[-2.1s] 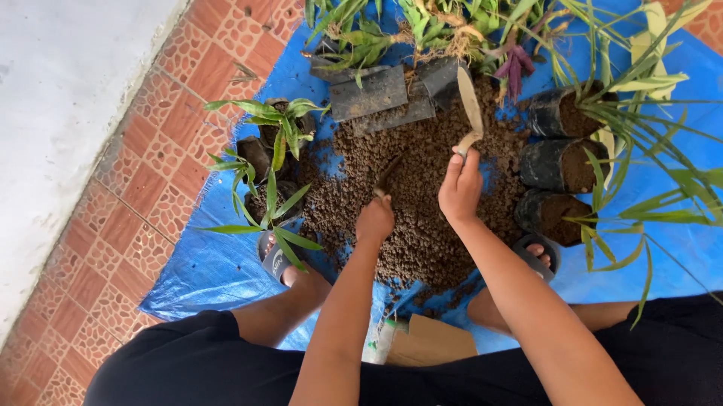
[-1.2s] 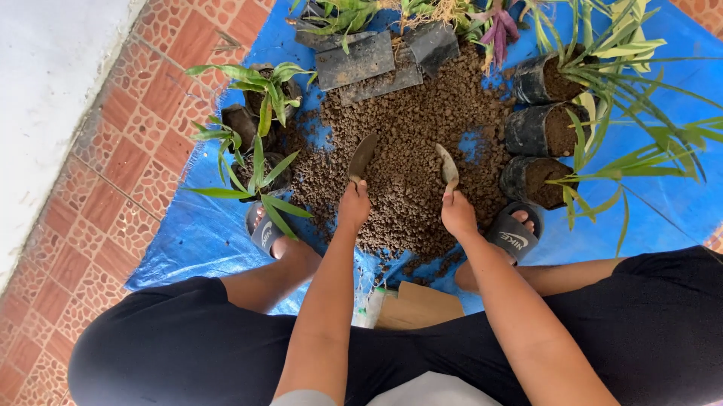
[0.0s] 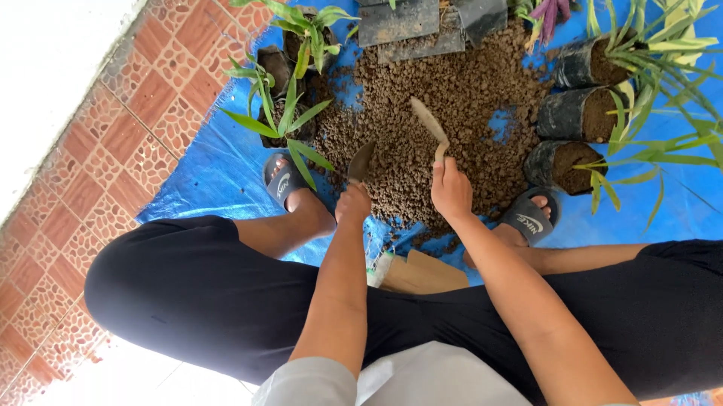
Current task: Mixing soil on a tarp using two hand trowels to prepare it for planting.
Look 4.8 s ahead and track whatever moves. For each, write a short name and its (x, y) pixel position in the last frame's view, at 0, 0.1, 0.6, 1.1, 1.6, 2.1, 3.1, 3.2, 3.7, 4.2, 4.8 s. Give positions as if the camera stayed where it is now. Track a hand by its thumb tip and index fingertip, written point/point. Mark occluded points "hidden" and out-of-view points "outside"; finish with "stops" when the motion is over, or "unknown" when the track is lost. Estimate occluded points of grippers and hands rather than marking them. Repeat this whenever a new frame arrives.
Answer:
hand trowel with dark blade: (359, 166) (359, 171) (375, 162) (372, 159) (380, 145) (385, 98) (395, 127) (380, 107) (372, 151) (384, 144) (365, 142)
hand trowel with pale blade: (434, 129) (444, 120) (439, 117) (427, 130) (460, 102) (443, 146) (456, 153) (455, 147) (433, 160) (495, 134) (488, 141)
left hand: (362, 183)/(353, 195) (362, 186)/(357, 197) (376, 180)/(365, 187) (372, 178)/(364, 187) (387, 165)/(374, 151) (393, 129)/(382, 127) (393, 154)/(382, 158) (384, 136)/(387, 144) (371, 174)/(362, 179) (385, 169)/(379, 180) (361, 162)/(352, 172)
right hand: (442, 162)/(439, 167) (446, 157)/(440, 159) (445, 154)/(437, 160) (438, 162)/(435, 168) (461, 140)/(448, 150) (446, 171)/(443, 183) (455, 179)/(456, 182) (457, 175)/(459, 178) (440, 188)/(448, 188) (489, 162)/(483, 168) (484, 170)/(478, 176)

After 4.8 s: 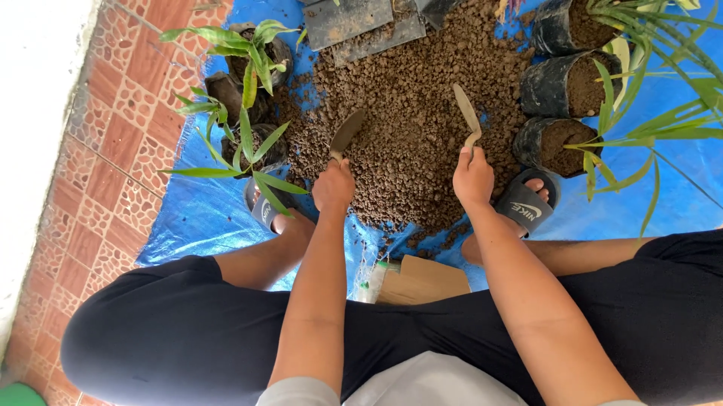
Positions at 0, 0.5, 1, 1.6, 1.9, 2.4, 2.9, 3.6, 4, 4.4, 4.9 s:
hand trowel with dark blade: (343, 138) (315, 174) (373, 182) (420, 129) (361, 133) (353, 175) (386, 173) (377, 129) (363, 112) (342, 96) (358, 127)
hand trowel with pale blade: (470, 117) (466, 129) (454, 146) (431, 146) (458, 119) (464, 131) (444, 142) (446, 113) (451, 103) (425, 109) (415, 143)
left hand: (342, 160)/(336, 171) (323, 190)/(328, 202) (371, 183)/(380, 202) (411, 152)/(411, 166) (362, 160)/(357, 167) (360, 188)/(368, 203) (385, 177)/(388, 188) (371, 169)/(355, 157) (365, 145)/(365, 146) (357, 128)/(356, 117) (368, 154)/(358, 155)
right hand: (469, 149)/(465, 156) (474, 156)/(462, 172) (458, 165)/(451, 187) (437, 165)/(431, 185) (463, 152)/(458, 163) (467, 153)/(459, 170) (446, 161)/(442, 177) (449, 145)/(449, 151) (442, 147)/(446, 144) (431, 146)/(428, 150) (422, 171)/(425, 179)

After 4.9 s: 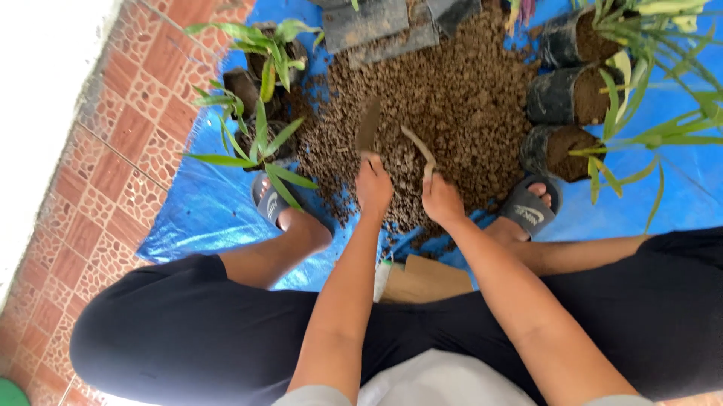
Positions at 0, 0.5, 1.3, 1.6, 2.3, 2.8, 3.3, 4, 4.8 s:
hand trowel with dark blade: (367, 133) (371, 138) (357, 126) (395, 170) (410, 125) (347, 93) (371, 114) (381, 105) (354, 93)
hand trowel with pale blade: (423, 150) (423, 138) (417, 142) (493, 91) (501, 78) (464, 96) (440, 112) (451, 90) (429, 105)
left hand: (376, 159)/(366, 160) (377, 160)/(369, 161) (366, 150)/(365, 152) (391, 189)/(388, 199) (409, 148)/(404, 161) (358, 125)/(346, 126) (377, 142)/(366, 140) (384, 134)/(374, 130) (375, 110)/(360, 98)
right hand: (429, 178)/(431, 185) (431, 167)/(430, 175) (432, 171)/(438, 169) (478, 132)/(467, 129) (488, 122)/(474, 122) (466, 124)/(471, 130) (443, 141)/(451, 137) (445, 129)/(453, 121) (429, 135)/(431, 146)

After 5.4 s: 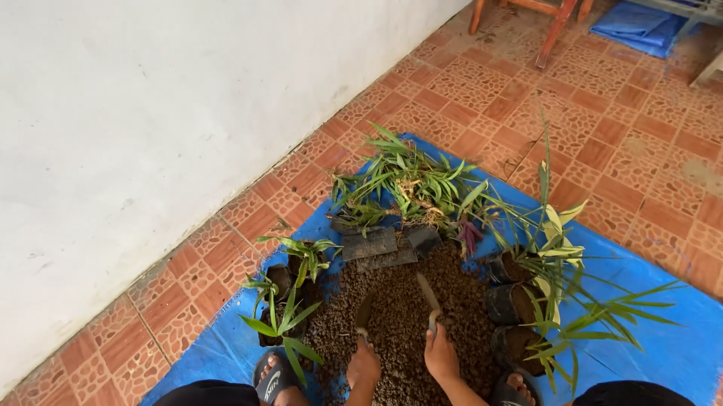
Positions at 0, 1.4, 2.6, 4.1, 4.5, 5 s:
hand trowel with dark blade: (363, 318) (374, 325) (377, 320) (377, 317) (386, 312) (395, 315)
hand trowel with pale blade: (432, 300) (424, 323) (398, 334) (401, 320) (407, 318) (413, 336)
left hand: (369, 346)/(363, 345) (376, 355)/(370, 349) (398, 344)/(392, 350) (399, 344)/(392, 349) (403, 336)/(401, 343) (391, 340)/(394, 345)
right hand: (429, 332)/(437, 327) (429, 355)/(436, 351) (409, 290)/(408, 277) unknown

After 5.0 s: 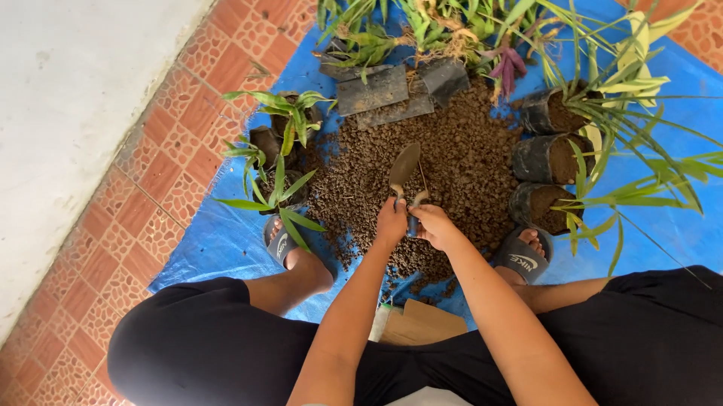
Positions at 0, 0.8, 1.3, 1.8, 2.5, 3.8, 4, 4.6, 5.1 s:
hand trowel with dark blade: (402, 173) (345, 173) (371, 177) (384, 178) (386, 152) (347, 140) (295, 187) (314, 206) (413, 182)
hand trowel with pale blade: (423, 192) (489, 175) (480, 178) (453, 148) (467, 140) (466, 162) stops
left hand: (398, 199)/(402, 202) (349, 192)/(347, 195) (372, 181)/(371, 185) (388, 184)/(383, 185) (381, 183)/(374, 187) (342, 173)/(342, 183) (308, 208)/(312, 216) (323, 224)/(327, 228) (404, 209)/(398, 213)
right hand: (411, 207)/(414, 210) (482, 196)/(470, 198) (473, 202)/(465, 205) (460, 174)/(473, 179) (498, 180)/(512, 169) (493, 192)/(506, 179) (493, 193)/(507, 185) (492, 191)/(511, 192) (495, 191)/(510, 185)

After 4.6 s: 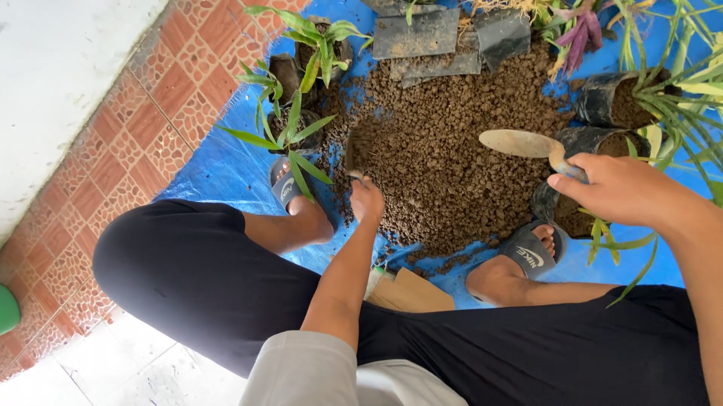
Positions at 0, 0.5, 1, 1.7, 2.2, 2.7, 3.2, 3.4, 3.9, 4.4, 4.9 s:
hand trowel with dark blade: (356, 158) (464, 155) (409, 138) (372, 152) (405, 172) (442, 169) (450, 154) (431, 109) (416, 82) (428, 127) (430, 141)
hand trowel with pale blade: (531, 147) (534, 145) (543, 145) (540, 146) (536, 146) (540, 150) (551, 146) (561, 139) (553, 141) (562, 145) (563, 145)
left hand: (361, 178)/(363, 184) (447, 181)/(440, 184) (401, 169)/(396, 172) (358, 163)/(354, 181) (402, 180)/(398, 198) (444, 169)/(440, 187) (443, 163)/(441, 182) (426, 150)/(422, 162) (423, 128)/(417, 134) (421, 154)/(414, 166) (425, 166)/(414, 165)
right hand: (558, 181)/(577, 187) (562, 181)/(578, 179) (570, 183)/(591, 189) (567, 184)/(588, 190) (563, 180)/(585, 187) (570, 187)/(581, 181) (577, 181)/(599, 196) (579, 174)/(600, 176) (573, 173)/(593, 169) (580, 176)/(598, 174) (576, 177)/(598, 173)

